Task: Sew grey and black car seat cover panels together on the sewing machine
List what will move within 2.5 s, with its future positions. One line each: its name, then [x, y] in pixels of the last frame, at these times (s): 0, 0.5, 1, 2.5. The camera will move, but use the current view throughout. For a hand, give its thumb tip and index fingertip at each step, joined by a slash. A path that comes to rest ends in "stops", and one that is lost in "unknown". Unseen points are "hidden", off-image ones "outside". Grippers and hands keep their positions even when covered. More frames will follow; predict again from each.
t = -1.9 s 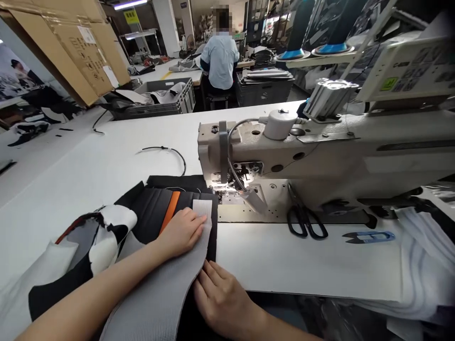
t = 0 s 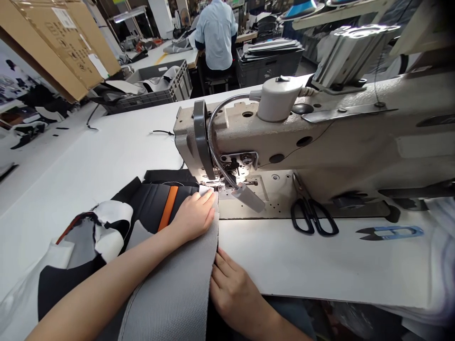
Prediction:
grey and black car seat cover panels: [156, 258] [155, 257] [160, 253] [165, 240]
left hand: [212, 209]/[215, 196] [212, 218]/[214, 203] [215, 209]/[216, 198] [208, 212]/[213, 201]
right hand: [211, 279]/[199, 274] [209, 281]/[200, 273] [214, 270]/[206, 269] [223, 236]/[227, 231]

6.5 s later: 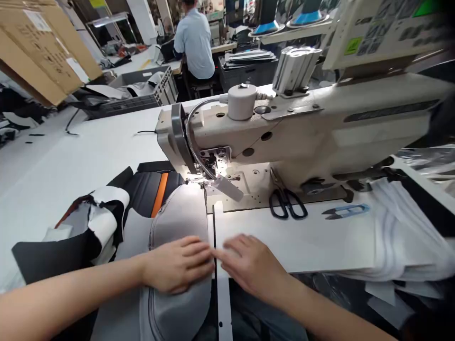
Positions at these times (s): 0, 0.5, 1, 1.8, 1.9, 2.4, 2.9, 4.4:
grey and black car seat cover panels: [155, 251] [159, 241] [148, 242] [155, 241] [156, 240] [157, 239] [156, 242] [158, 237]
left hand: [197, 284]/[216, 272] [216, 300]/[211, 299] [193, 323]/[179, 329] [195, 203]/[197, 191] [195, 203]/[198, 192] [196, 202]/[199, 193] [196, 203]/[198, 194] [198, 199]/[199, 195]
right hand: [226, 263]/[221, 258] [222, 226]/[214, 207] [199, 254]/[199, 215] [202, 248]/[201, 215] [203, 250]/[201, 216] [201, 245]/[199, 214] [202, 245]/[200, 218] [203, 248]/[202, 220]

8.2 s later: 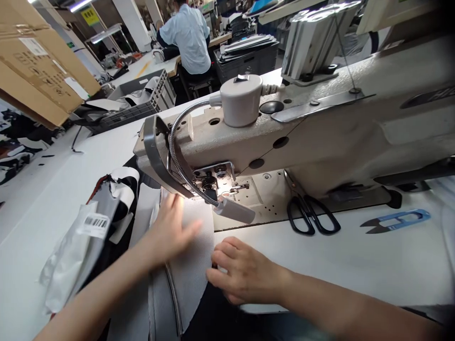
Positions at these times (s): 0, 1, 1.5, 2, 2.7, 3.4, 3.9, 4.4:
grey and black car seat cover panels: [156, 258] [157, 266] [157, 261] [160, 243] [159, 269] [164, 263] [164, 257] [163, 258]
left hand: [200, 222]/[196, 198] [193, 283]/[205, 239] [198, 272]/[208, 234] [197, 235]/[206, 213] [184, 236]/[210, 215] [186, 242]/[201, 217] [185, 239]/[199, 215] [190, 243]/[201, 219]
right hand: [219, 281]/[217, 271] [212, 286]/[214, 284] [220, 282]/[217, 279] [218, 247]/[207, 242] [197, 252]/[194, 257] [213, 252]/[206, 251] unknown

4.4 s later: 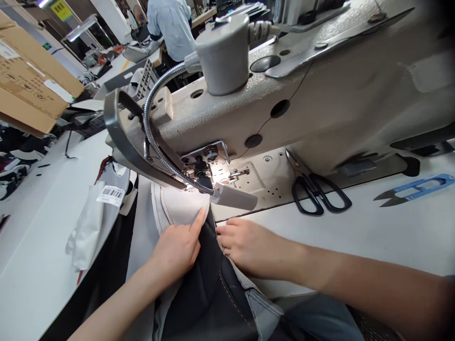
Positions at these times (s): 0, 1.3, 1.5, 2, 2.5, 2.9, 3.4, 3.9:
grey and black car seat cover panels: [165, 256] [165, 260] [160, 264] [159, 263] [149, 261] [145, 260] [147, 257] [145, 255]
left hand: [193, 237]/[202, 212] [181, 231]/[198, 209] [174, 222]/[198, 210] [196, 213]/[208, 206] [162, 220]/[178, 202] [180, 218]/[190, 212] [182, 217]/[194, 208] [198, 213]/[204, 210]
right hand: [225, 250]/[228, 256] [228, 249]/[212, 256] [207, 255]/[197, 258] [216, 232]/[203, 237] [205, 241]/[197, 233] [207, 239]/[197, 235] [201, 249]/[191, 236] [211, 229]/[204, 225]

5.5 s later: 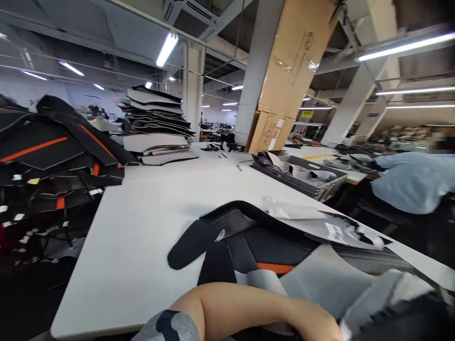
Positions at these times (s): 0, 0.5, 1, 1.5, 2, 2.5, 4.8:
grey and black car seat cover panels: [299, 260] [276, 267] [251, 274] [280, 297] [284, 301] [296, 312] [272, 286]

